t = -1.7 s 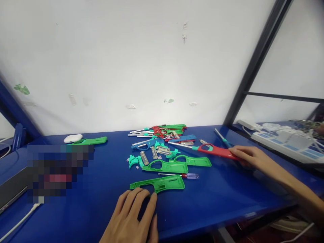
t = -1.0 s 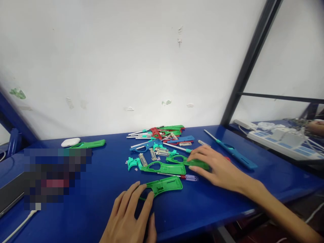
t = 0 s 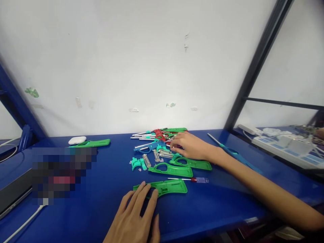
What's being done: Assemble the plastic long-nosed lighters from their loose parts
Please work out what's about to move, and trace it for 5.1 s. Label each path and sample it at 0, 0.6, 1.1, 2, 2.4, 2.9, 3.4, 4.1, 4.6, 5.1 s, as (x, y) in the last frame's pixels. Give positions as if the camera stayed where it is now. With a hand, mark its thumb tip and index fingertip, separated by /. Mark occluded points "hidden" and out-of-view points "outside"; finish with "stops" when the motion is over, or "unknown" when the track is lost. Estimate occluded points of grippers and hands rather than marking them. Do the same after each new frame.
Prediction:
left hand: (152, 210)/(159, 189) (153, 210)/(160, 188) (154, 211)/(160, 191) (152, 211)/(159, 192) (153, 210)/(159, 191) (153, 212)/(159, 191) (154, 217)/(159, 197) (153, 215)/(159, 198) stops
right hand: (172, 151)/(172, 151) (170, 156)/(166, 151) (168, 158)/(162, 157) (178, 145)/(175, 140) (179, 142)/(177, 136) (174, 149)/(172, 144) (173, 152)/(172, 148) (172, 155)/(171, 155) (169, 178)/(173, 169) (169, 172)/(169, 168)

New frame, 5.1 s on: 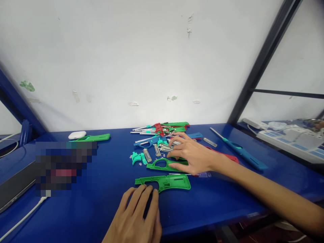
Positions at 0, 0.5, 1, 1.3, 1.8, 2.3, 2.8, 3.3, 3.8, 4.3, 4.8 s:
metal nozzle tube with teal collar and wires: hidden hidden hidden hidden hidden (170, 131) (169, 127) (172, 128) (164, 139) stops
blue lighter casing half: (156, 140) (156, 140) (156, 140) (156, 140) (156, 140) (159, 137) (161, 143) stops
right hand: (169, 166)/(170, 162) (170, 152)/(168, 151) (175, 142)/(175, 138) (175, 143)/(171, 135) (172, 139)/(170, 132) (176, 130)/(175, 124) (191, 112)/(192, 112) (189, 118)/(187, 120) (182, 142)/(180, 138) (173, 144)/(170, 138) (170, 140)/(168, 134)

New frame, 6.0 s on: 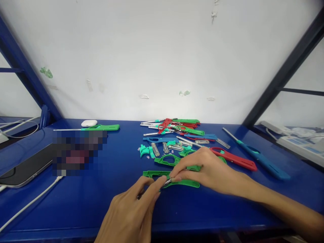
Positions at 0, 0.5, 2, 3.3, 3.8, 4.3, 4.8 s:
metal nozzle tube with teal collar and wires: (165, 184) (166, 182) (156, 186) (163, 186) (163, 189) (157, 194) (160, 188)
left hand: (151, 193)/(166, 178) (149, 195)/(166, 177) (143, 199)/(167, 178) (145, 199)/(167, 175) (149, 198)/(168, 181) (159, 195)/(165, 190) (157, 193)/(162, 181)
right hand: (173, 178)/(171, 181) (179, 176)/(171, 180) (180, 180)/(168, 181) (173, 183)/(170, 182) (169, 182)/(171, 182) (171, 182)/(167, 186) (180, 177)/(165, 182)

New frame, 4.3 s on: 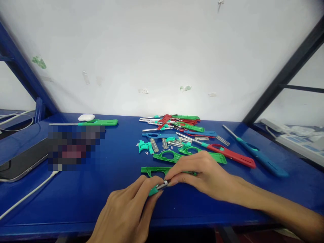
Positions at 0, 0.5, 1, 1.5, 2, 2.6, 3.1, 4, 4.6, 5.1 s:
metal nozzle tube with teal collar and wires: (155, 190) (158, 184) (156, 184) (155, 185) (152, 183) (153, 183) (153, 183) (151, 188) (146, 178) (136, 172)
left hand: (157, 191)/(164, 186) (155, 189)/(160, 177) (151, 186)/(161, 182) (151, 185)/(161, 184) (149, 182)/(156, 187) (151, 184)/(158, 187) (150, 182)/(154, 197) (152, 188)/(163, 181) (145, 179)/(153, 170) (135, 170)/(144, 169)
right hand: (170, 178)/(165, 182) (179, 174)/(164, 179) (181, 178)/(163, 185) (172, 203)/(157, 167) (177, 177)/(174, 176) (177, 183)/(169, 176) (176, 186)/(169, 172) (170, 185)/(162, 180) (160, 171)/(155, 170) (147, 170)/(148, 169)

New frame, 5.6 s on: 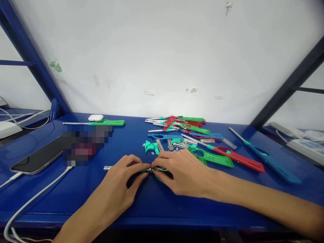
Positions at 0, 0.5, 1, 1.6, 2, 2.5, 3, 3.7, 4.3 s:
green lighter casing half: (165, 174) (155, 175) (160, 173) (173, 179) (175, 179) (174, 179) (174, 181) stops
left hand: (145, 169)/(151, 166) (139, 170)/(151, 171) (136, 171)/(150, 172) (131, 172)/(151, 174) (133, 172)/(152, 173) stops
right hand: (156, 170)/(156, 172) (160, 179)/(157, 177) (160, 185)/(157, 178) (178, 180)/(172, 162) (179, 176)/(179, 175) (178, 178)/(180, 178) (178, 179)/(183, 181) (176, 181)/(182, 182) (180, 186)/(178, 183)

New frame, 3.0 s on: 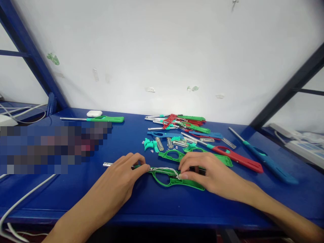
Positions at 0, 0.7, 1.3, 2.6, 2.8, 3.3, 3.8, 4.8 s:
metal nozzle tube with teal collar and wires: (138, 167) (138, 167) (138, 166) (153, 166) (153, 166) (149, 165) (150, 163) (147, 165)
teal plastic trigger: (149, 144) (149, 144) (149, 144) (160, 168) (164, 174) (167, 173) (167, 173) (170, 177)
left hand: (131, 169)/(150, 173) (132, 169)/(150, 173) (134, 170)/(150, 173) (150, 158)/(157, 166) (153, 164)/(160, 172) (157, 168)/(162, 171) (157, 167)/(163, 171) (154, 168)/(165, 170)
right hand: (178, 177)/(182, 180) (175, 179)/(181, 180) (180, 184)/(177, 181) (180, 179)/(179, 178) (180, 179)/(179, 178) (180, 178)/(180, 177) (181, 175)/(179, 176) (178, 184)/(179, 182)

